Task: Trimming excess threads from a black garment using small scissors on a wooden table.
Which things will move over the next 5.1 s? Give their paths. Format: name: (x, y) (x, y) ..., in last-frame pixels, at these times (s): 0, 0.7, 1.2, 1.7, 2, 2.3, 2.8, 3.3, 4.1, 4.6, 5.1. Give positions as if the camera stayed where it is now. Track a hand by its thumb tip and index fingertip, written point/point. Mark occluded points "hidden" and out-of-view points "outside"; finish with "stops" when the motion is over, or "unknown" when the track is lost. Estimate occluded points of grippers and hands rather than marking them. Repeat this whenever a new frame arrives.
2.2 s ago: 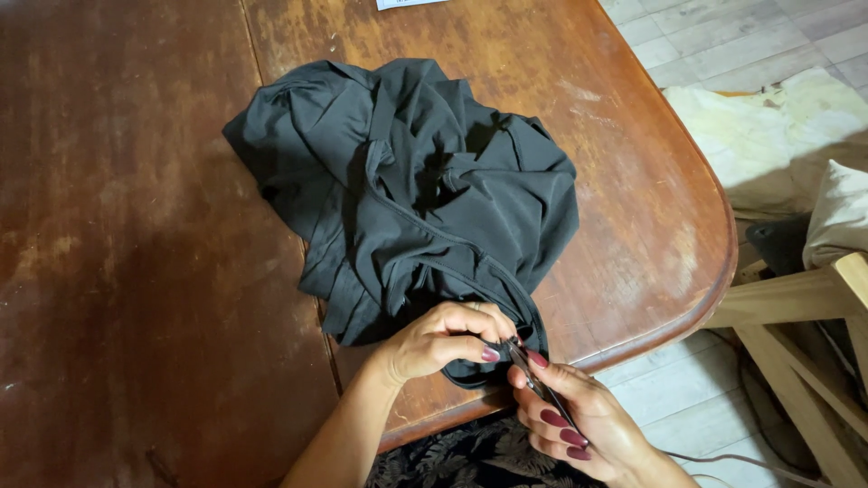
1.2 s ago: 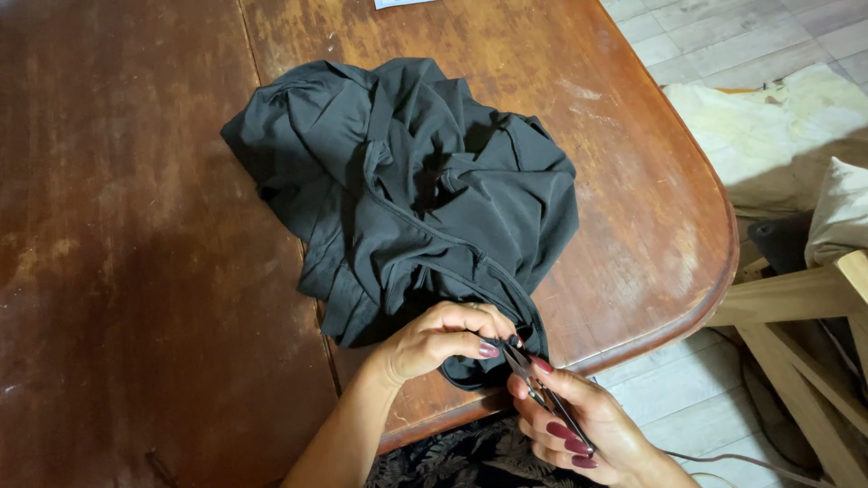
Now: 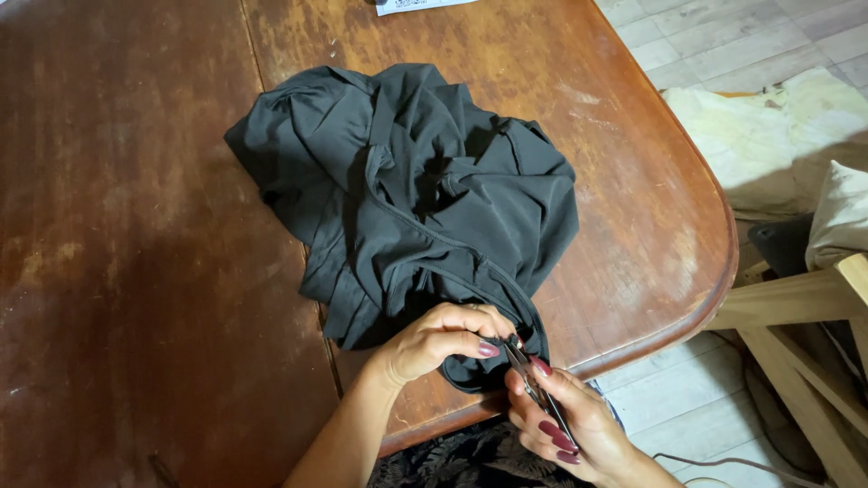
small metal thread scissors: (538, 389) (534, 383) (537, 386) (537, 385) (563, 360) (536, 361) (538, 349) (538, 330) (540, 319) (551, 306) (556, 383)
left hand: (495, 350)/(481, 362) (493, 343)/(499, 355) (492, 346)/(500, 357) (494, 349)/(495, 360) (494, 350)/(490, 362) (478, 362)/(479, 368) (465, 342)/(472, 339) (492, 358)/(489, 373) (500, 358)/(500, 355) (505, 361)/(503, 356) (510, 362)/(513, 357)
right hand: (531, 361)/(512, 392) (530, 356)/(506, 385) (530, 358)/(514, 394) (532, 359)/(516, 395) (531, 377)/(541, 373) (499, 368)/(505, 372) (508, 354)/(521, 368) (516, 357)/(494, 352) (512, 340)/(508, 348) (514, 336)/(515, 315) (555, 357)/(526, 391)

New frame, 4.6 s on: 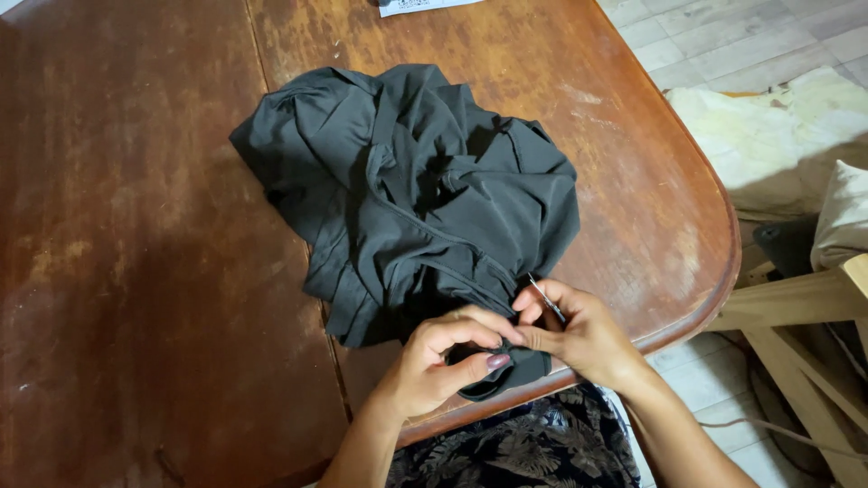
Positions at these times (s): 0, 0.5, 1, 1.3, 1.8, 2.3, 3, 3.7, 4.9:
small metal thread scissors: (551, 304) (555, 380) (546, 379) (546, 379) (543, 377) (528, 365) (541, 327) (546, 301) (523, 347)
left hand: (503, 357)/(501, 352) (508, 359)/(512, 354) (501, 359)/(508, 353) (501, 359)/(509, 353) (502, 360)/(507, 355) (509, 362)/(506, 356) (500, 358)/(504, 348) (492, 337)/(496, 341) (501, 339)/(501, 339)
right hand: (513, 334)/(514, 313) (554, 355)/(525, 388) (542, 356)/(519, 392) (542, 357)/(519, 394) (538, 354)/(518, 392) (530, 356)/(527, 392) (518, 353)/(494, 327) (516, 312)/(519, 326) (526, 352)/(517, 364)

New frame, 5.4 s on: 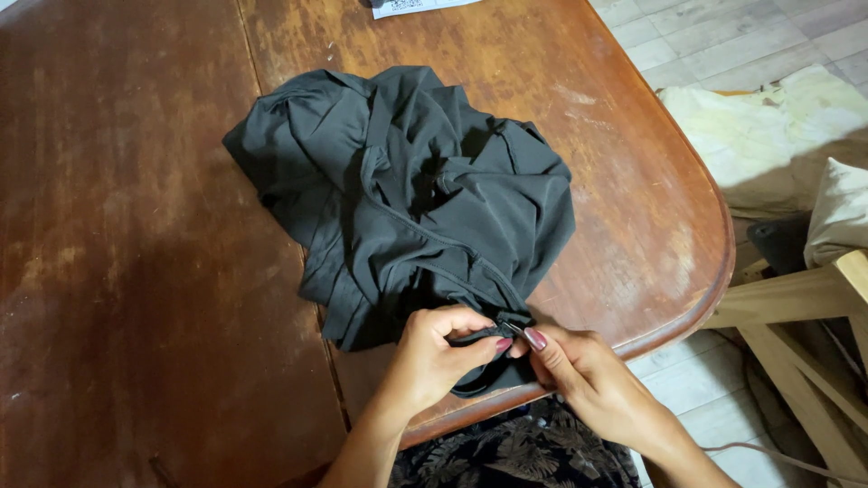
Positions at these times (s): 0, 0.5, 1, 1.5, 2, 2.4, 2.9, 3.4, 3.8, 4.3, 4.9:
small metal thread scissors: (523, 336) (524, 345) (522, 343) (520, 341) (517, 341) (560, 293) (542, 290) (546, 293) (546, 289) (556, 296) (542, 383)
left hand: (503, 342)/(503, 342) (501, 340)/(502, 337) (502, 341)/(500, 341) (505, 342)/(501, 345) (504, 343)/(501, 346) (497, 343)/(495, 337) (488, 337)/(478, 342) (495, 338)/(491, 321) (488, 352)/(471, 341) (490, 352)/(481, 345) (491, 360)/(492, 355)
right hand: (536, 338)/(513, 362) (539, 345)/(514, 382) (535, 339)/(512, 375) (529, 341)/(515, 372) (521, 341)/(526, 370) (532, 323)/(523, 302) (513, 295)/(515, 308) (517, 303)/(510, 308) (520, 309)/(518, 300) (522, 317)/(528, 295) (532, 362)/(513, 393)

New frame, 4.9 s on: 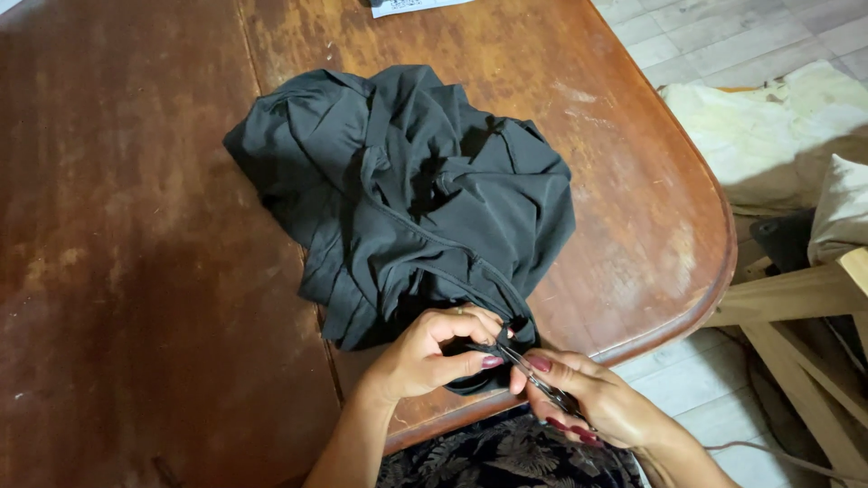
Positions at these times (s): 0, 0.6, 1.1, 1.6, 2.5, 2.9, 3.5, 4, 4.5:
small metal thread scissors: (541, 382) (539, 382) (537, 380) (540, 383) (539, 382) (535, 379) (537, 379) (544, 380) (583, 311)
left hand: (491, 359)/(492, 354) (496, 363)/(494, 355) (495, 361)/(493, 355) (493, 359)/(494, 352) (490, 356)/(486, 348) (493, 360)/(492, 351) (496, 363)/(493, 355) (490, 359)/(467, 365) (484, 345)/(484, 338)
right hand: (531, 361)/(513, 392) (530, 363)/(514, 393) (529, 360)/(511, 392) (524, 359)/(516, 392) (532, 361)/(519, 393) (528, 358)/(518, 392) (529, 356)/(517, 389) (538, 358)/(521, 392) (547, 338)/(543, 310)

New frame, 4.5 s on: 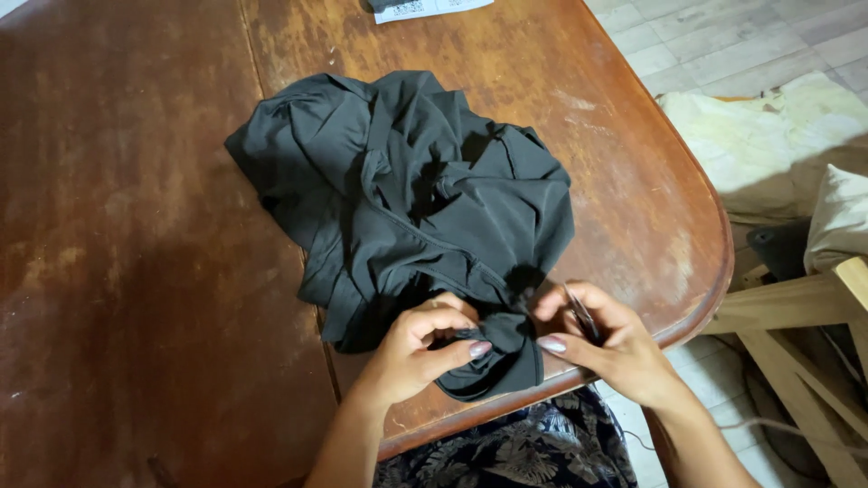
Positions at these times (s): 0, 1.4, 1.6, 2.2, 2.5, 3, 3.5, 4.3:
black garment: (412, 222) (401, 245) (401, 241) (394, 230) (390, 229) (391, 227) (391, 222) (382, 217)
small metal thread scissors: (582, 314) (601, 232) (600, 181) (526, 219) (531, 215) (650, 132) (508, 138) (456, 315)
left hand: (483, 348)/(483, 342) (268, 206)/(270, 190) (211, 218)/(209, 200) (299, 335)/(286, 323) (335, 323)/(322, 313) (229, 303)/(236, 297) (287, 313)/(283, 299) (404, 299)/(396, 282)
right hand: (546, 341)/(542, 314) (559, 259)/(575, 251) (554, 213)/(557, 201) (518, 278)/(509, 254) (520, 271)/(505, 246) (606, 155)/(622, 141) (464, 155)/(477, 140) (424, 325)/(431, 307)

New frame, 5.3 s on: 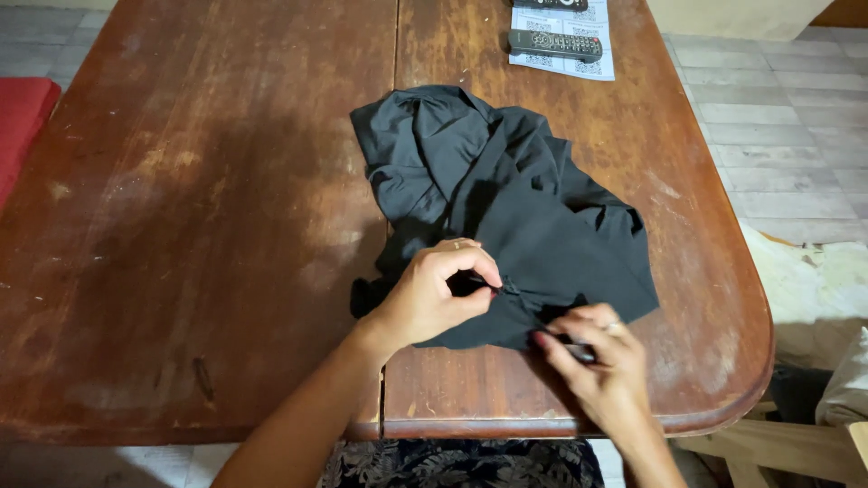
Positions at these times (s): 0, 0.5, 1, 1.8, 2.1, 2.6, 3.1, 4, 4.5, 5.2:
small metal thread scissors: (575, 347) (625, 338) (600, 310) (612, 317) (613, 327) (610, 327) (606, 337) (646, 334) (627, 353) (619, 292)
left hand: (489, 289)/(495, 287) (505, 299)/(512, 281) (506, 307)/(506, 286) (532, 318)/(516, 311) (529, 298)/(520, 305) (538, 308)/(538, 298) (523, 289)/(522, 289) (540, 282)/(540, 272) (570, 274)/(572, 264) (522, 186)/(541, 176)
right hand: (540, 342)/(547, 328) (567, 348)/(573, 328) (551, 307)/(558, 311) (561, 311)/(566, 312) (563, 318)/(567, 309) (558, 317)/(561, 311) (558, 335)/(564, 338) (600, 341)/(596, 334) (574, 363)/(596, 363) (582, 292)/(568, 273)

